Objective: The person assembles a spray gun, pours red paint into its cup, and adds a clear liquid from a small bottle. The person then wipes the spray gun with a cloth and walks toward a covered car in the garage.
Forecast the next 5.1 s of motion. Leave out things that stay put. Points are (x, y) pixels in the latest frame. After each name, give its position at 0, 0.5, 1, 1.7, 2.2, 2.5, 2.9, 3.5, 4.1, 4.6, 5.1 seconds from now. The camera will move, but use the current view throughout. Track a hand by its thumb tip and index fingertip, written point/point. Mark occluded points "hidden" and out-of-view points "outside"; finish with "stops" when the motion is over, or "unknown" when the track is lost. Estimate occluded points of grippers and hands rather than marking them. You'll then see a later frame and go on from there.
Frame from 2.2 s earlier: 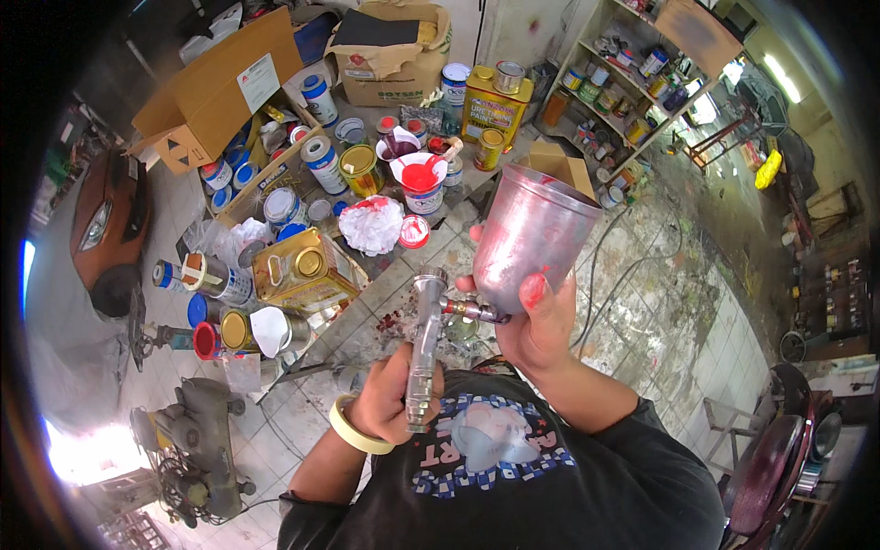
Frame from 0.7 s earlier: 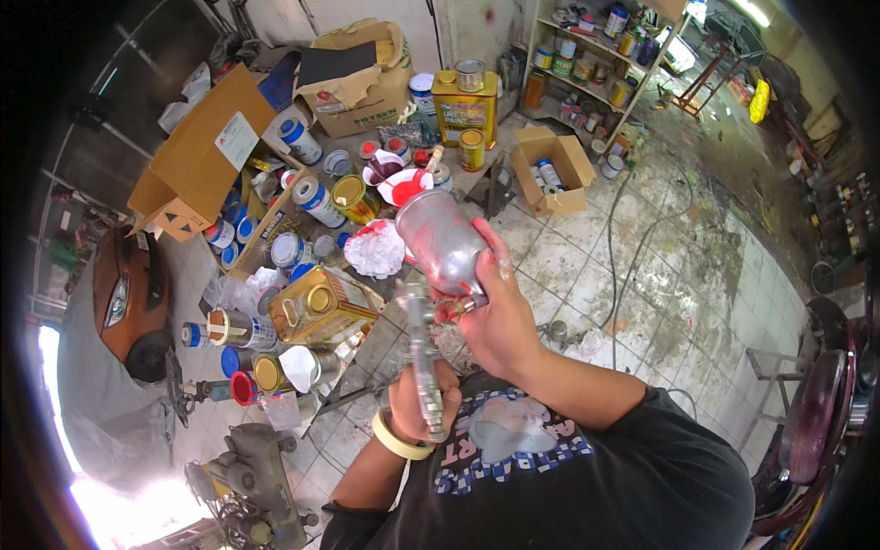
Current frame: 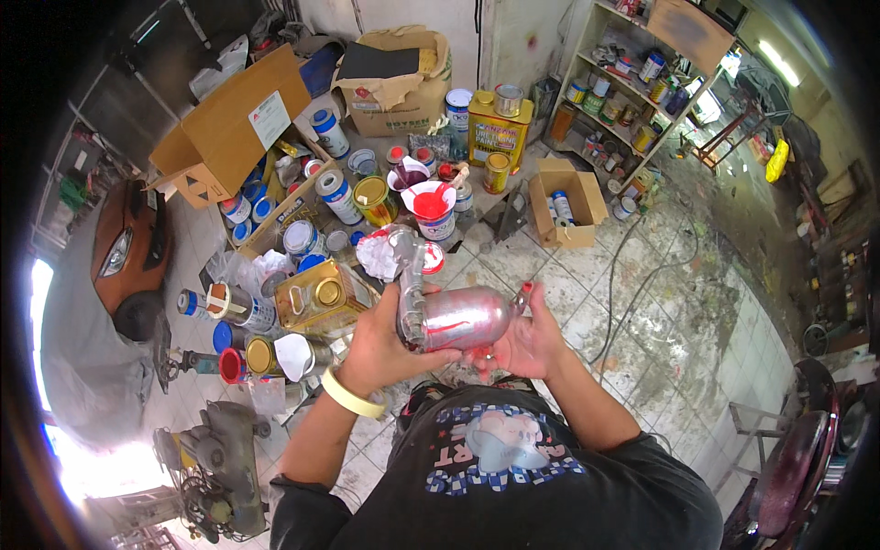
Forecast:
silver spray gun body: (411, 286) (389, 265) (420, 277) (421, 306) (419, 310) (418, 311) (414, 314) (415, 325) (412, 330) (420, 334) (419, 343)
red-stained metal paint cup: (463, 319) (490, 296) (497, 285) (506, 256) (503, 279) (507, 280) (495, 304) (505, 312) (486, 359) (483, 371) (490, 387)
left hand: (455, 357)/(425, 283) (367, 284)/(398, 306) (411, 306)/(422, 327) (437, 343)/(428, 361) (444, 351)/(429, 359) (442, 353)/(428, 360) (445, 360)/(428, 365) (447, 375)/(429, 368) (450, 372)/(431, 374) (449, 393)/(427, 378) (435, 398)/(432, 391)
right hand: (539, 282)/(464, 311) (517, 261)/(508, 250) (478, 291)/(480, 268) (489, 304)/(485, 278) (479, 305)/(482, 280) (485, 311)/(483, 282) (478, 306)/(482, 281) (482, 315)/(482, 288) (464, 303)/(460, 297) (463, 305)/(454, 314) (462, 308)/(452, 321)

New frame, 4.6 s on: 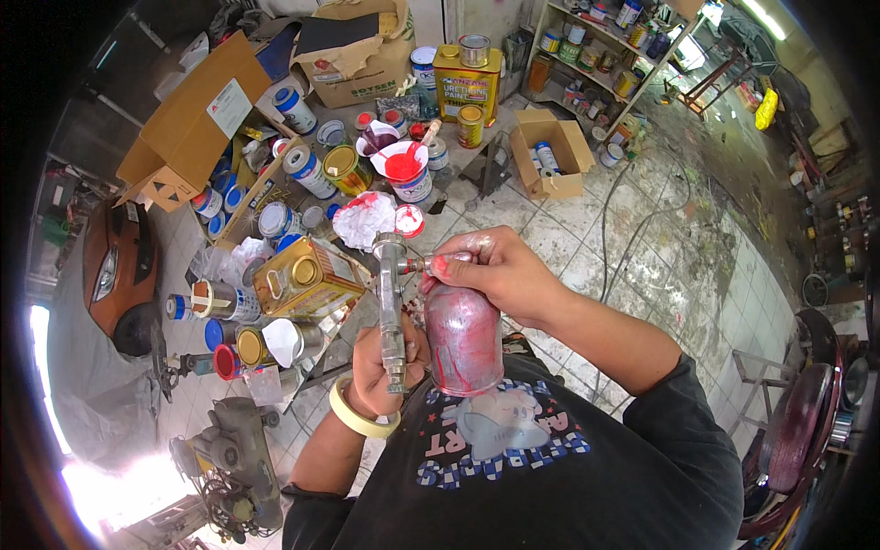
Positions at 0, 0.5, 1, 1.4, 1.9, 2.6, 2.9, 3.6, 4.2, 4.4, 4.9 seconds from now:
silver spray gun body: (390, 305) (393, 315) (362, 261) (384, 297) (390, 310) (393, 320) (399, 327) (395, 324) (368, 299) (360, 280) (376, 275)
red-stained metal paint cup: (463, 338) (474, 355) (408, 298) (450, 296) (466, 302) (458, 345) (465, 352) (476, 335) (516, 214) (539, 215) (526, 270)
left hand: (428, 366)/(405, 351) (416, 372)/(412, 365) (377, 322)/(390, 309) (414, 324)/(413, 334) (427, 338)/(412, 347) (432, 351)/(420, 357) (439, 360)/(425, 366) (433, 357)/(419, 360) (410, 344)/(402, 336) (385, 307)/(392, 300) (386, 284)/(375, 279)
right hand: (434, 267)/(426, 278) (433, 271)/(425, 286) (428, 246)/(417, 255) (436, 342)/(428, 235) (445, 377)/(447, 247) (437, 359)/(436, 256) (435, 355)/(441, 278) (452, 309)/(449, 251) (541, 284)/(471, 200) (537, 267)/(501, 202) (545, 236)/(510, 222)

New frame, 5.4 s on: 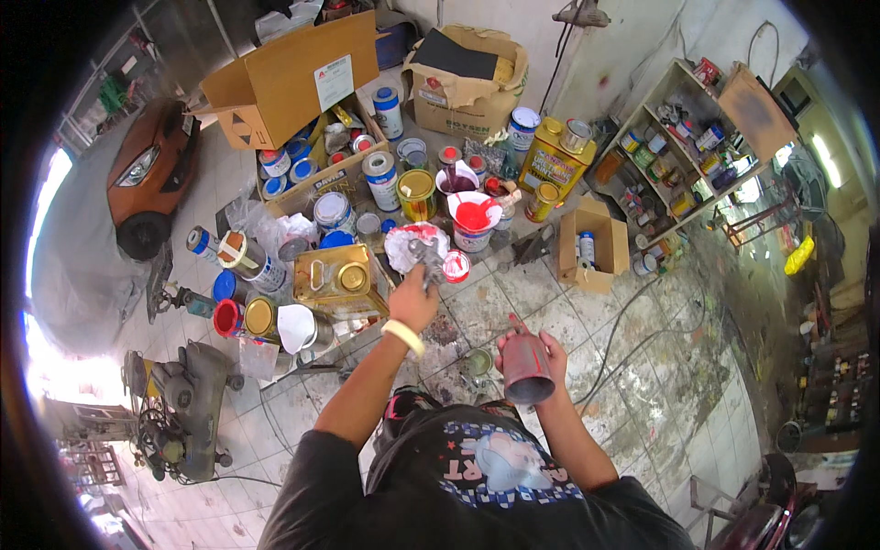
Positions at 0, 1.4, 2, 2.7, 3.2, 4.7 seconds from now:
silver spray gun body: (426, 261) (385, 298) (350, 273) (348, 265) (349, 253) (319, 289)
red-stained metal paint cup: (525, 367) (492, 344) (437, 318) (439, 247) (413, 229) (400, 254)
left hand: (433, 286)/(423, 275) (397, 306)/(394, 297) (338, 276)/(371, 280) (327, 255)/(359, 254) (348, 248)/(366, 247) (316, 291)/(318, 271)
right hand: (543, 334)/(517, 326) (493, 304)/(477, 311) (453, 264)/(447, 261) (442, 205)/(433, 210) (401, 206)/(390, 201) (391, 234)/(379, 223)

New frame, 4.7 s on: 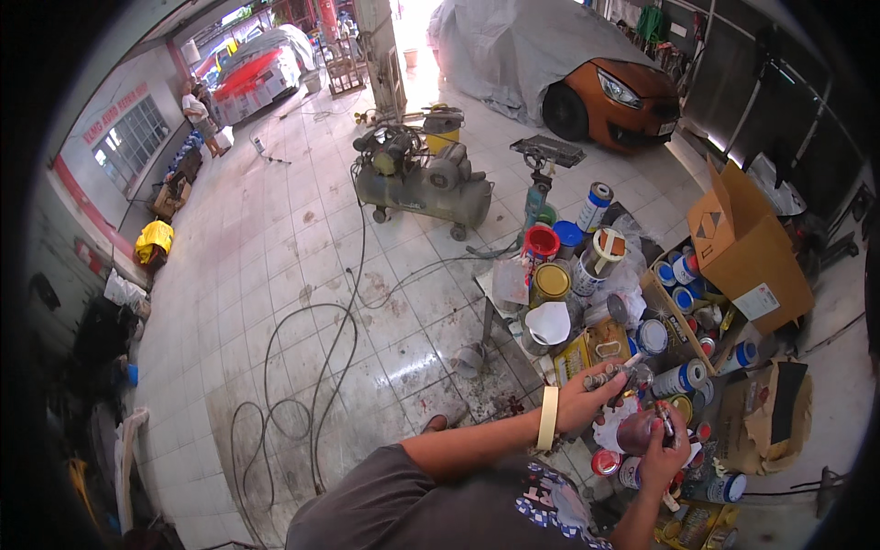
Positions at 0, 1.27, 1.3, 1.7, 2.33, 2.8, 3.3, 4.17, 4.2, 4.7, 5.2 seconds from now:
silver spray gun body: (619, 373) (600, 406) (598, 406) (592, 404) (605, 411) (585, 401) (549, 387) (560, 382) (559, 382) (551, 370) (535, 353)
red-stained metal paint cup: (641, 432) (651, 434) (653, 431) (659, 427) (603, 445) (589, 438) (568, 428) (547, 431) (549, 431) (546, 432) (566, 410)
left hand: (622, 375)/(630, 365) (600, 410)/(602, 394) (600, 407)/(600, 395) (602, 396)/(597, 402) (605, 443)/(619, 388) (568, 416)/(583, 392) (543, 398)/(550, 371) (559, 397)/(568, 362) (559, 397)/(568, 362) (555, 384)/(561, 355) (550, 374)/(546, 339)
right hand: (658, 422)/(665, 408) (613, 442)/(622, 426) (613, 442)/(619, 427) (613, 441)/(614, 426) (633, 412)/(634, 407) (595, 423)/(604, 412) (557, 419)/(565, 405) (571, 402)/(572, 392) (572, 402)/(573, 392) (568, 389)/(569, 372) (555, 423)/(585, 370)

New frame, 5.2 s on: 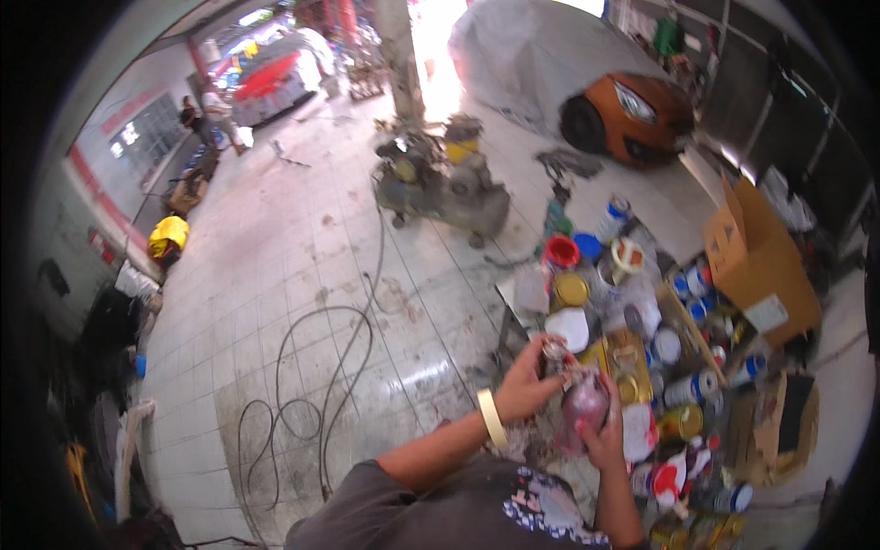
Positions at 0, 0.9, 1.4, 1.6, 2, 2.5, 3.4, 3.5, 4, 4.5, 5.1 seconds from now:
silver spray gun body: (553, 357) (546, 374) (523, 393) (529, 393) (540, 388) (540, 428) (541, 460) (540, 461) (538, 466) (541, 477) (551, 474)
red-stained metal paint cup: (583, 412) (579, 425) (567, 433) (571, 438) (580, 434) (583, 446) (580, 468) (578, 470) (580, 473) (584, 489) (597, 475)
left hand: (567, 377)/(564, 344) (564, 380)/(560, 352) (547, 412)/(544, 393) (552, 413)/(546, 393) (561, 409)/(556, 389) (549, 436)/(553, 425) (552, 460)/(552, 458) (555, 454)/(553, 461) (557, 447)/(553, 462) (561, 464)/(555, 483) (560, 459)/(562, 462)
right hand: (572, 425)/(600, 374) (565, 435)/(593, 388) (558, 446)/(578, 397) (562, 448)/(581, 402) (569, 447)/(590, 399) (569, 469)/(588, 416) (569, 493)/(578, 449) (569, 495)/(579, 450) (571, 497)/(585, 450) (575, 514)/(584, 465) (591, 494)/(610, 457)

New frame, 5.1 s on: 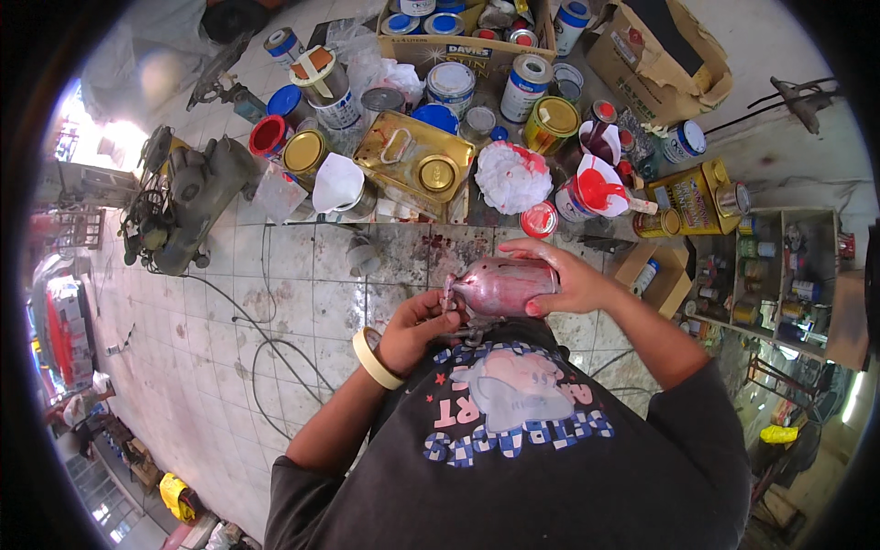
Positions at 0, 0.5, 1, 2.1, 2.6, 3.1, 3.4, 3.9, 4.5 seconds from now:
silver spray gun body: (465, 331) (465, 332) (465, 334) (507, 281) (563, 256) (501, 289) (498, 297) (412, 305) (456, 265)
red-stained metal paint cup: (509, 287) (517, 294) (516, 300) (536, 205) (613, 218) (493, 240) (497, 251) (374, 254) (391, 228)
left hand: (454, 312)/(463, 307) (449, 294)/(462, 316) (451, 293)/(465, 314) (452, 228)/(474, 244) (494, 281)/(499, 272) (494, 268)/(499, 257) (488, 268)/(497, 264) (422, 263)/(421, 202) (422, 225)/(416, 186)
right hand: (525, 313)/(504, 253) (526, 309)/(518, 263) (519, 312)/(526, 266) (511, 307)/(506, 261) (552, 275)/(569, 239) (498, 297)/(504, 261) (511, 310)/(516, 274) (517, 244)/(522, 224) (552, 74)/(550, 64)

